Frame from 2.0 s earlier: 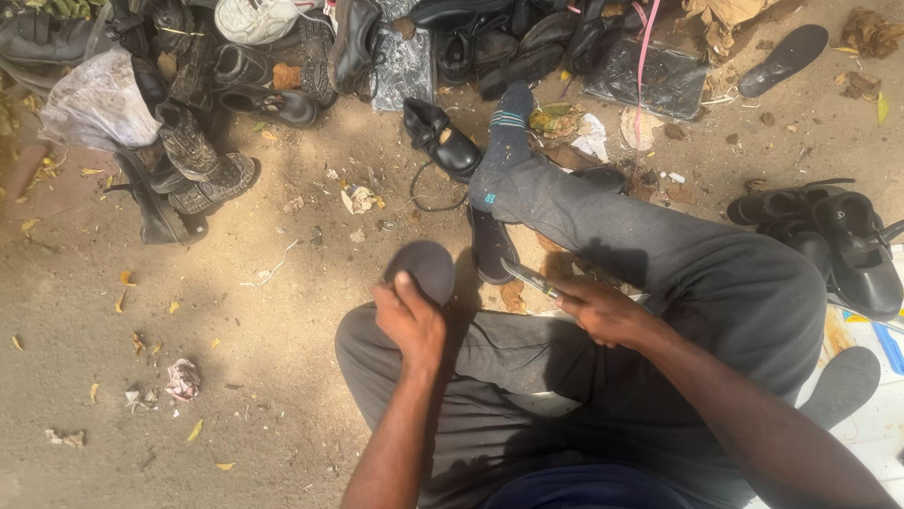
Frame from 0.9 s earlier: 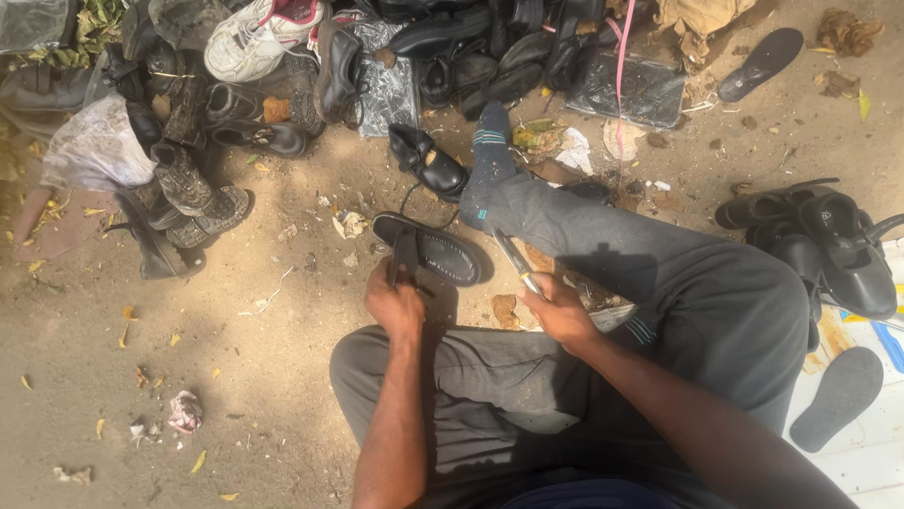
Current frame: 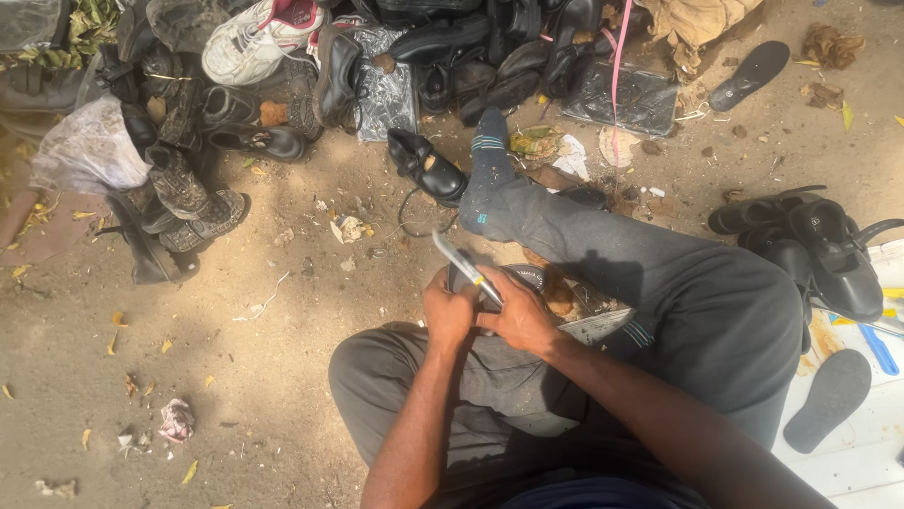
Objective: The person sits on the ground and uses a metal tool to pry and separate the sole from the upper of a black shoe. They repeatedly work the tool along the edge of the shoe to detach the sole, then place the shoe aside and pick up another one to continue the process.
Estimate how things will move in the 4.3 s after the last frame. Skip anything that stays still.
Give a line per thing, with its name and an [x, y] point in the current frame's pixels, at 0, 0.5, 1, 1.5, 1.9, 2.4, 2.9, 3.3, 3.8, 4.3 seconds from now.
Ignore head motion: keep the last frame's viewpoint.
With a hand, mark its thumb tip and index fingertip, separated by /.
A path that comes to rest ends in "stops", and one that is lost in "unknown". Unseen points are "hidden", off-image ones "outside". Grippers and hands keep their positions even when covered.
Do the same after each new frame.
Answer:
metal knife with yellow band: [472, 271] [540, 242] [607, 213] [538, 248] [539, 249] [520, 267] [496, 268] [480, 263] [485, 270] [483, 276]
black strap shoe (upper): [427, 165] [427, 165] [427, 165] [432, 157] [429, 179] [459, 251] stops
black sole with white stitching: [506, 283] [499, 285] [478, 273] [465, 238] [456, 213] [446, 184] stops
black shoe upper: [466, 279] [836, 69] hidden hidden hidden hidden hidden hidden hidden hidden
left hand: [469, 284]/[459, 265] [470, 298]/[456, 263] [450, 307]/[432, 272] [406, 174]/[394, 149] [414, 200]/[390, 173] [457, 265]/[439, 239] [456, 263]/[437, 236] [457, 265]/[442, 243] [456, 262]/[440, 243] [455, 258]/[440, 240]
right hand: [472, 316]/[480, 266] [617, 169]/[625, 157] [597, 257]/[597, 255] [553, 278]/[556, 279] [553, 277]/[558, 275] [535, 289]/[540, 282] [517, 292]/[514, 269] [499, 288]/[513, 292] [498, 296]/[508, 290] [493, 297]/[490, 293]

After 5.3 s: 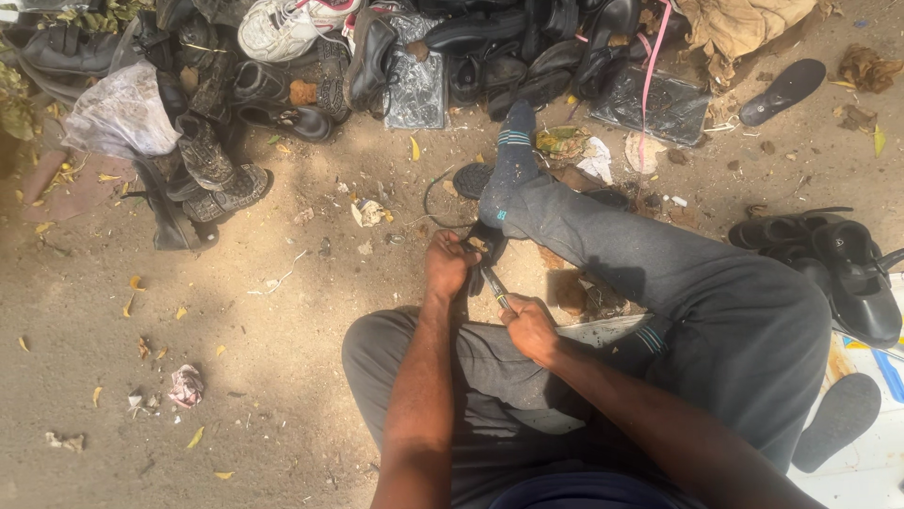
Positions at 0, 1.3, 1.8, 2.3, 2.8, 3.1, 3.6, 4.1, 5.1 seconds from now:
metal knife with yellow band: [494, 286] [510, 284] [513, 286] [517, 298] [513, 313] [513, 297] [535, 300] [542, 282] [506, 266]
black strap shoe (upper): [482, 249] [499, 260] [502, 259] [511, 263] [512, 267] [514, 264] [520, 258] [459, 273] [471, 263]
left hand: [478, 254]/[459, 238] [494, 273]/[487, 255] [505, 270]/[491, 252] [512, 261]/[494, 245] [511, 259]/[495, 245] [509, 265]/[497, 240] [514, 279]/[513, 279] [511, 269]/[504, 259] [487, 240]/[485, 252]
right hand: [499, 307]/[502, 294] [518, 305]/[522, 291] [523, 312]/[523, 301] [520, 317]/[526, 301] [512, 333]/[518, 326] [507, 306]/[510, 298] [535, 311]/[538, 307] [564, 293]/[558, 289] [514, 286]/[516, 272]

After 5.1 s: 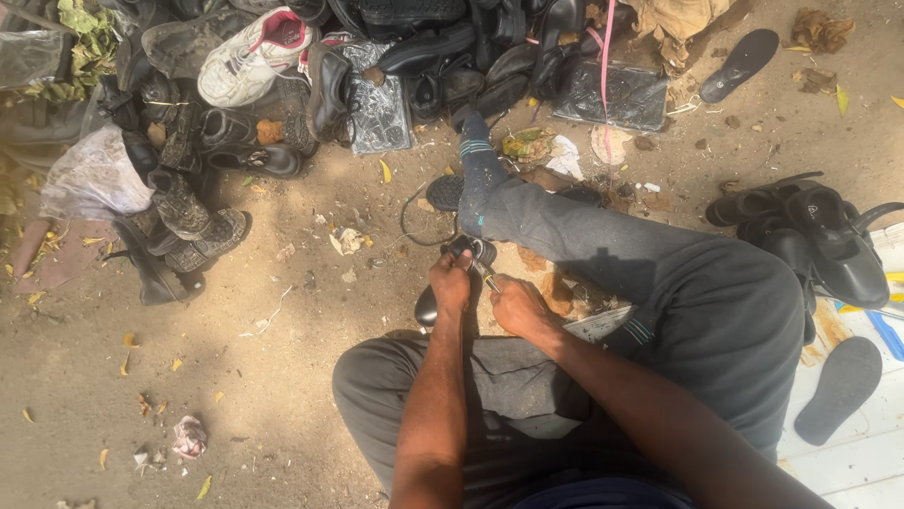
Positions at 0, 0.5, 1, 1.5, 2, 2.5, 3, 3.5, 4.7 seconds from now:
metal knife with yellow band: [486, 274] [480, 284] [498, 290] [491, 271] [491, 299] [488, 323] [513, 301] [519, 310] [496, 295]
black strap shoe (upper): [452, 276] [451, 267] [458, 272] [462, 268] [461, 271] [457, 263] [478, 254] [475, 249] [440, 270]
left hand: [465, 251]/[465, 263] [444, 245]/[448, 239] [487, 254]/[471, 257] [471, 267]/[469, 265] [462, 266]/[459, 267] [455, 259]/[450, 254] [498, 282]/[481, 271] [505, 272]/[498, 273] [468, 284]/[461, 276]
right hand: [496, 294]/[498, 279] [490, 315]/[493, 300] [501, 298]/[501, 286] [503, 292]/[502, 284] [511, 319]/[511, 313] [500, 352]/[502, 341] [521, 321]/[523, 309] [525, 331]/[534, 328] [516, 322]/[514, 295]

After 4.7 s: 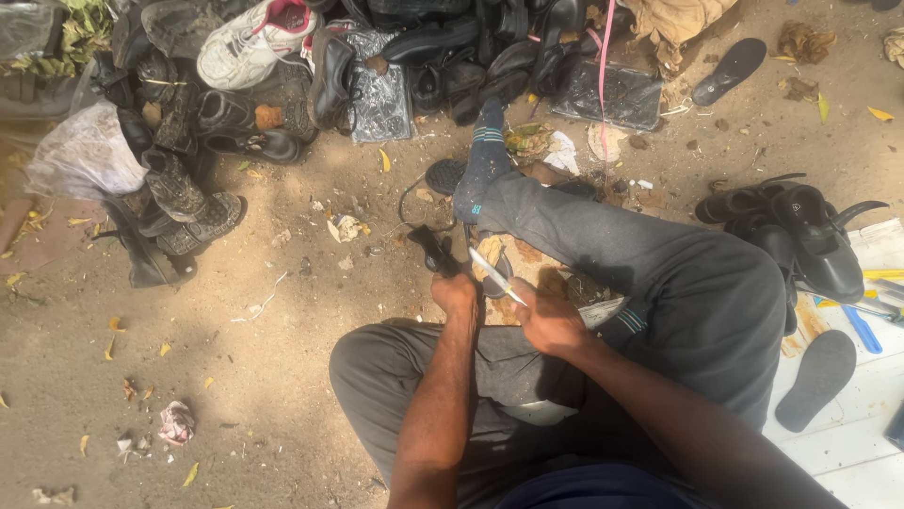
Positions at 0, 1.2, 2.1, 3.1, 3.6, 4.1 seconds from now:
metal knife with yellow band: [497, 277] hidden [500, 272] [553, 214] [626, 169] [530, 239]
black strap shoe (upper): [439, 254] [411, 278] [454, 241] [521, 219] hidden hidden
black stitched sole of the strap shoe: [496, 271] [496, 271] [496, 271] [496, 271] [481, 255] [57, 205]
left hand: [467, 270]/[460, 261] [462, 289]/[445, 280] [475, 279]/[457, 249] [466, 309]/[459, 300] [467, 276]/[465, 282] [104, 274]/[103, 271]
right hand: [517, 304]/[515, 277] [520, 306]/[520, 303] [517, 285]/[509, 273] [553, 250]/[548, 231] [615, 203]/[605, 187] [533, 269]/[539, 285]

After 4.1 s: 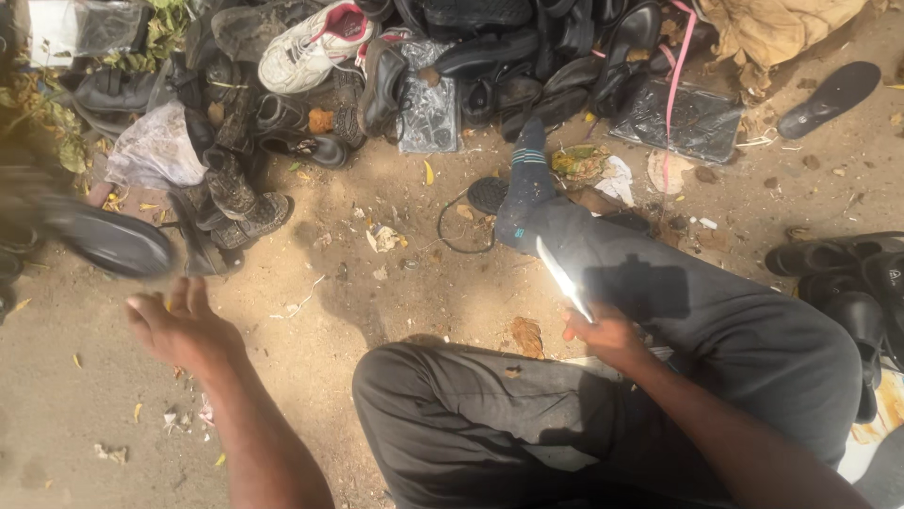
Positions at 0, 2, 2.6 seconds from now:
metal knife with yellow band: [565, 281] hidden [850, 34]
plastic-wrapped dark slab: [428, 107] [431, 240] [443, 247]
plastic-wrapped black slab: [677, 120] [656, 132] [709, 77]
left hand: [153, 293]/[154, 285] [431, 254]/[426, 249] [442, 254]/[440, 252]
right hand: [565, 314]/[570, 329] [692, 163]/[702, 169] [765, 97]/[789, 82]

